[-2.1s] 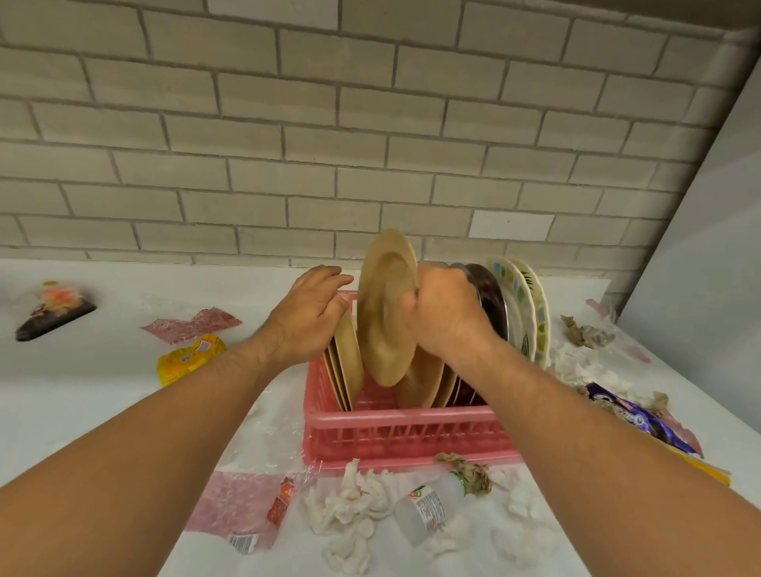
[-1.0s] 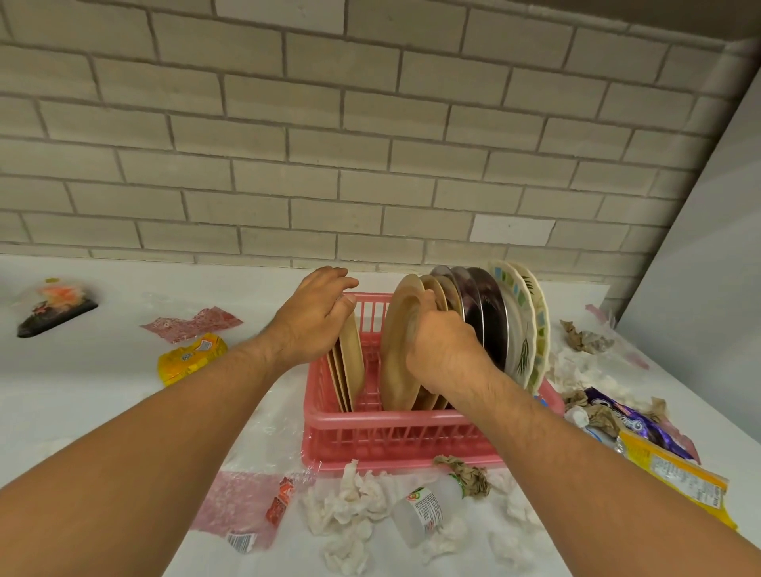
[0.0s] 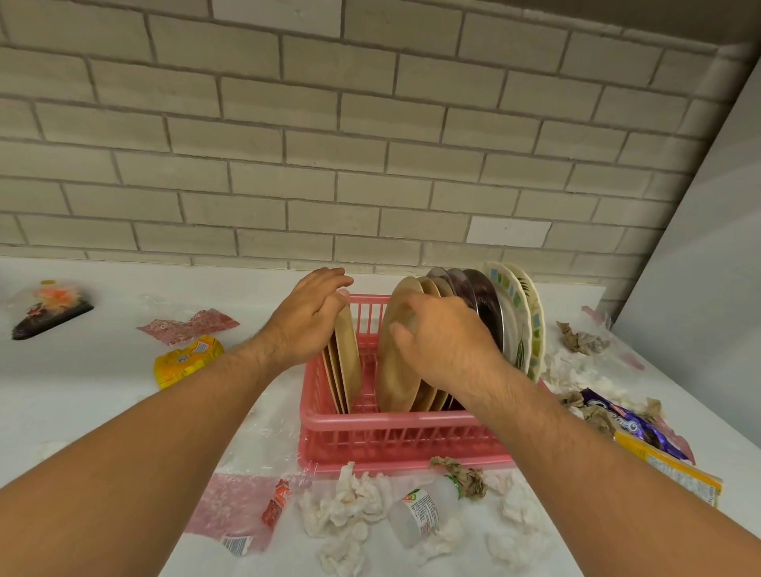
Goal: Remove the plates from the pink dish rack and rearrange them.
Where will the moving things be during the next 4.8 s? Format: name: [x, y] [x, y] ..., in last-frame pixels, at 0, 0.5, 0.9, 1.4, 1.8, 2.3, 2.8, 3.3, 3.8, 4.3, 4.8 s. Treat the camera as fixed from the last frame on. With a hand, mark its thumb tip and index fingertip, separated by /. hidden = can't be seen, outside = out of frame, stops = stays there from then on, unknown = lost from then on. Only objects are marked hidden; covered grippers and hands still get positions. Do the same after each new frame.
tan plate: [348, 357] [349, 333] [359, 333] [375, 328] [378, 343] [381, 345] [394, 297] stops
tan plate: [338, 375] [338, 375] [338, 375] [338, 375] [338, 375] [338, 375] [343, 327] [342, 340] [357, 326] [359, 345] [365, 347]
tan plate: [331, 381] [331, 381] [331, 381] [331, 381] [331, 381] [331, 381] [340, 357] [327, 355] [324, 335] [326, 338] [330, 336]
left hand: [338, 288]/[351, 276] [339, 287]/[347, 266] [324, 288]/[341, 272] [324, 290]/[341, 269] [329, 293]/[333, 264] [327, 289]/[328, 264] [334, 292]/[339, 261] [303, 294]/[306, 271] [309, 262]/[321, 245] [310, 265]/[323, 246] [313, 260]/[326, 242]
right hand: [400, 317]/[405, 304] [340, 337]/[344, 352] [373, 324]/[376, 333] [392, 316]/[395, 306] [394, 348]/[393, 347] [400, 336]/[406, 344] [335, 333]/[351, 342] [369, 324]/[373, 339] [383, 300]/[391, 311] [383, 331]/[382, 341] [387, 335]/[386, 338]

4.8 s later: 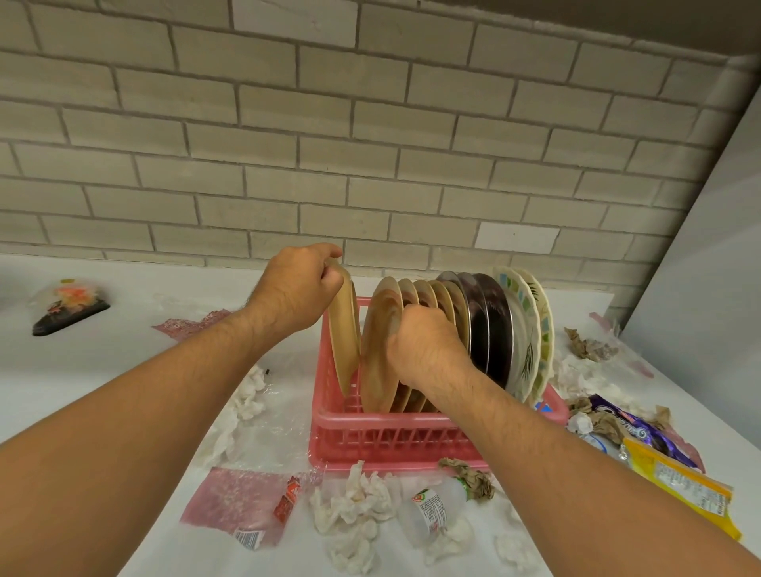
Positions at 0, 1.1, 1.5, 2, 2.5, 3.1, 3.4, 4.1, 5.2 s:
tan plate: [379, 346] [382, 347] [383, 346] [382, 344] [380, 346] [403, 325] stops
tan plate: [344, 335] [349, 340] [345, 340] [343, 340] [346, 339] [355, 343] [358, 354] [358, 361] [385, 332]
left hand: [328, 262]/[340, 244] [336, 267]/[349, 250] [331, 266]/[342, 249] [327, 266]/[340, 248] [331, 267]/[343, 249] [348, 274]/[356, 257] [356, 285]/[360, 267] [374, 288]/[382, 272] [387, 278]/[387, 283]
right hand: [399, 336]/[397, 339] [395, 337]/[395, 333] [403, 357]/[401, 344] [399, 353]/[401, 330] [401, 352]/[399, 336] [356, 348]/[366, 360] [354, 357]/[360, 342] [368, 352]/[364, 341] [411, 323]/[406, 329]

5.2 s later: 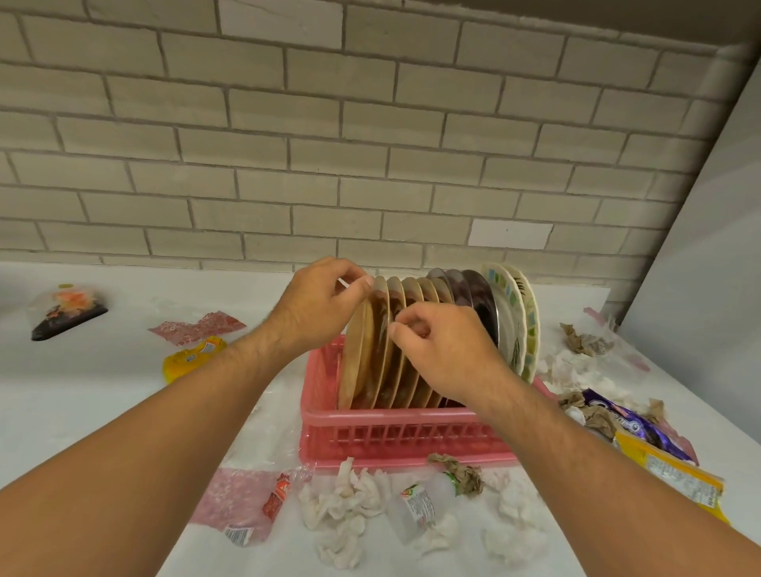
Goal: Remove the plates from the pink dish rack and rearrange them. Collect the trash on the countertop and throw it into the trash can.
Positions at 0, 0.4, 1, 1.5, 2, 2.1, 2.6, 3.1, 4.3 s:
clear and pink plastic wrapper: [617, 334] [617, 334] [617, 334] [617, 334] [617, 334] [617, 334] [617, 334] [633, 341] [662, 380]
crumpled brown paper: [584, 341] [584, 341] [584, 341] [584, 341] [584, 341] [584, 341] [584, 341] [584, 341] [615, 349]
left hand: [369, 275]/[370, 280] [451, 295]/[447, 302] [502, 374]/[483, 346] [578, 378]/[542, 353] [658, 325]/[632, 304] [656, 319]/[630, 299] [618, 328]/[601, 320] [596, 324]/[586, 319] [616, 355]/[599, 347]
right hand: [392, 319]/[389, 326] [483, 338]/[485, 355] [543, 398]/[535, 398] [607, 399]/[597, 391] [656, 343]/[642, 339] [668, 342]/[654, 342] [646, 351]/[649, 346] [652, 355]/[633, 352] [661, 385]/[653, 381]

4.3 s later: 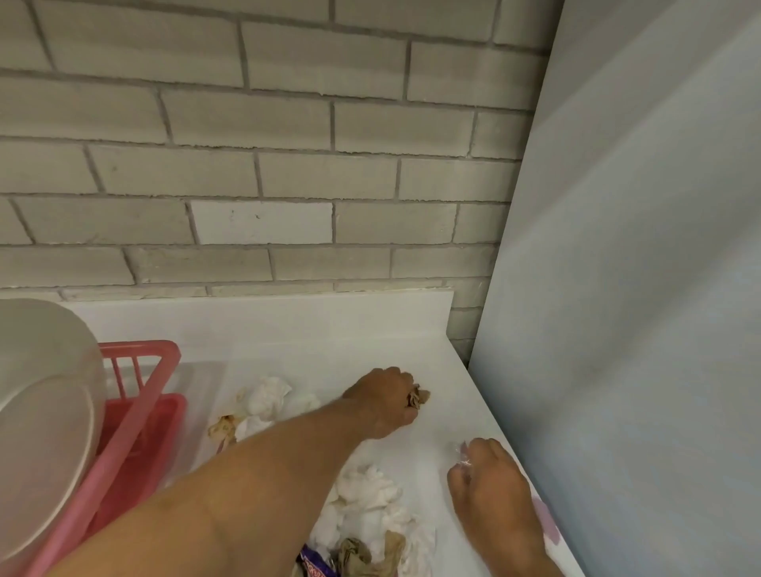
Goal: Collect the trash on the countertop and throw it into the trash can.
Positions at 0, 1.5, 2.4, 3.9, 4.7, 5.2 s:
clear and pink plastic wrapper: [465, 454] hidden hidden hidden outside outside
crumpled brown paper: [416, 396] [245, 399] hidden hidden outside outside
crumpled white tissue: [315, 444] [315, 444] outside hidden outside outside
left hand: [416, 406]/[403, 390] [259, 394]/[271, 391] outside unknown
right hand: [462, 464]/[456, 453] [340, 378]/[371, 405] outside/[185, 573] outside outside outside

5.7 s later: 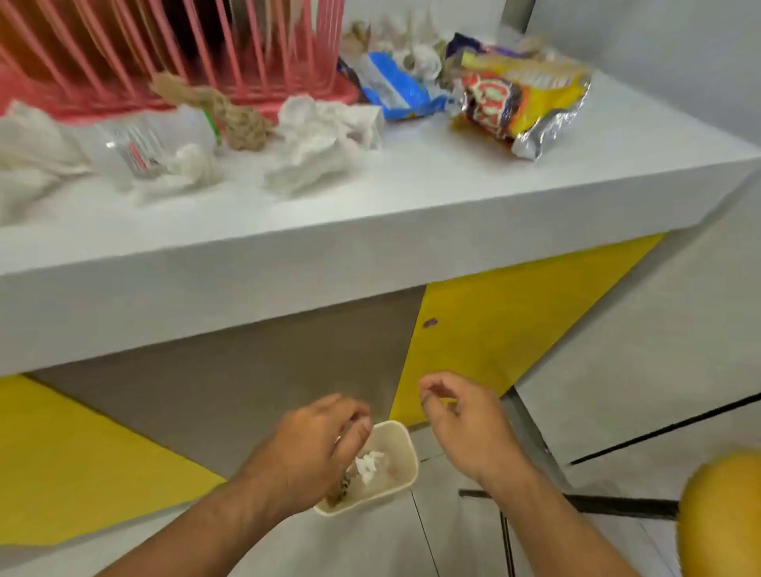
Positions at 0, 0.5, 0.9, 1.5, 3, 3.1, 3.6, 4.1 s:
yellow snack bag: [521, 98] [521, 98] [499, 95] [457, 157] [577, 104] [575, 92] [558, 86] [568, 82]
purple cookie wrapper: [482, 48] [482, 48] [482, 48] [482, 48] [509, 10] outside outside outside
red and clear plastic wrapper: [557, 65] [557, 65] [557, 65] [557, 65] [568, 69] [575, 56] [564, 77] [553, 97]
left hand: [370, 418]/[373, 419] [418, 39]/[413, 86] outside outside outside outside outside outside
right hand: [423, 393]/[414, 387] [524, 130]/[508, 120] [535, 25]/[565, 0] [501, 126]/[505, 105] [615, 56]/[588, 42] [599, 38]/[585, 7] [567, 7]/[560, 37] [587, 22]/[581, 49]

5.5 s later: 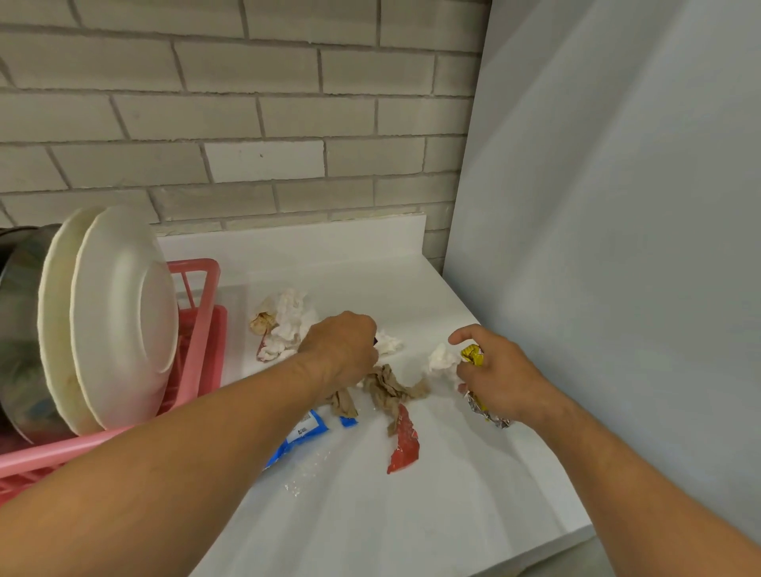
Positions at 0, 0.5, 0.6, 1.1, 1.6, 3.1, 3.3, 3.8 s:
yellow snack bag: [474, 363] [466, 371] [467, 371] [415, 387] outside outside outside outside
purple cookie wrapper: hidden [380, 345] [369, 337] [295, 362] [56, 529] outside outside outside
small white tissue: [444, 362] [436, 376] [437, 379] [398, 374] [228, 535] outside outside hidden
white tissue scrap: [386, 345] [402, 344] [387, 333] [316, 365] [119, 496] outside hidden hidden
left hand: [371, 344]/[364, 346] [400, 348]/[398, 358] [385, 336]/[374, 353] [339, 382]/[332, 350] [112, 504]/[154, 483] outside outside outside
right hand: [462, 362]/[448, 343] [431, 381]/[432, 353] [434, 382]/[432, 355] [398, 373]/[386, 368] outside/[222, 517] outside outside outside

